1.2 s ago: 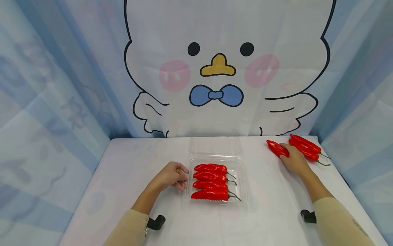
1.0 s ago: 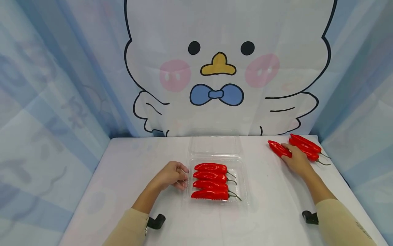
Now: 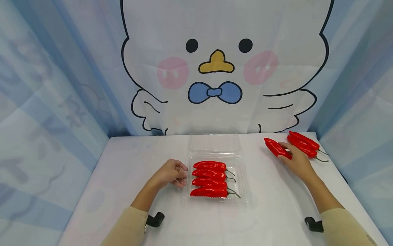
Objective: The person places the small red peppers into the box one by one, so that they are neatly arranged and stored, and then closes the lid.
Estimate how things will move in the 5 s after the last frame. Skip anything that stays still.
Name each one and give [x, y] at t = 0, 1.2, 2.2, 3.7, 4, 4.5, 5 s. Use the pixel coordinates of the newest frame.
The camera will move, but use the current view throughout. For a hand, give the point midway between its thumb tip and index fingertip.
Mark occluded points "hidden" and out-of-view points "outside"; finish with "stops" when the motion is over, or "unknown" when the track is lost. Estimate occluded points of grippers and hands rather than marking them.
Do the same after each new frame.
small red pepper: [278, 148] [256, 145] [233, 148] [212, 161] [209, 161] stops
right hand: [279, 150] [259, 147] [236, 149] [215, 160] [213, 162] stops

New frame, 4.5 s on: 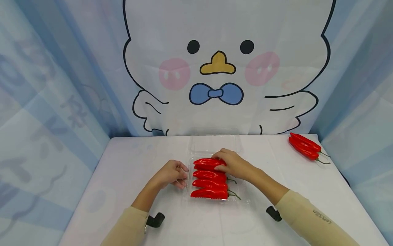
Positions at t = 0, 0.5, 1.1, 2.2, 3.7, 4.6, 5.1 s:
right hand: [214, 165] [214, 164] [214, 165] [213, 164] [241, 156] [272, 153] [290, 149]

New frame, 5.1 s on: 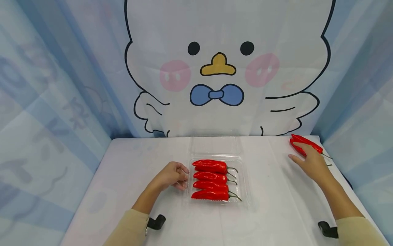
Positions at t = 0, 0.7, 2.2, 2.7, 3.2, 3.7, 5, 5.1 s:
small red pepper: [301, 148] [301, 148] [301, 149] [301, 151] [300, 152] [300, 152] [293, 149] [292, 149]
right hand: [291, 150] [307, 148] [308, 152] [307, 152] [305, 153] [306, 154] [297, 152] [296, 151]

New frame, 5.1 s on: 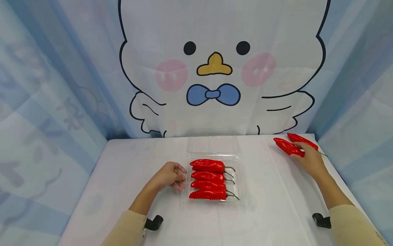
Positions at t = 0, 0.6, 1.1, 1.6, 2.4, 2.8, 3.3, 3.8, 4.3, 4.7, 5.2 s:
small red pepper: [289, 148] [280, 148] [270, 149] [256, 153] [236, 160] [228, 162] [218, 167] [212, 172] [210, 174] stops
right hand: [292, 150] [283, 150] [274, 151] [260, 155] [241, 160] [232, 164] [223, 169] [218, 172] [216, 174] stops

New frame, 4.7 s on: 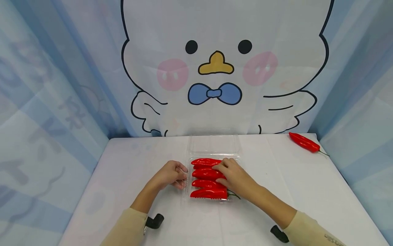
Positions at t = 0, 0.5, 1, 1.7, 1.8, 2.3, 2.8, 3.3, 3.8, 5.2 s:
right hand: [216, 175] [216, 175] [217, 175] [221, 173] [223, 173] [235, 168] [254, 159] [275, 151] [293, 143] [309, 145]

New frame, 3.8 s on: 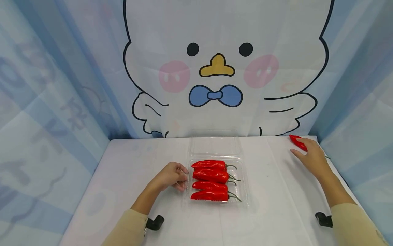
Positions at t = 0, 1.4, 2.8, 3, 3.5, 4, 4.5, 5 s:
small red pepper: [303, 143] [305, 143] [303, 146] [303, 146] [302, 147] [300, 149] [292, 151] [279, 151]
right hand: [293, 145] [310, 147] [307, 149] [307, 149] [307, 150] [304, 151] [294, 153] [283, 154]

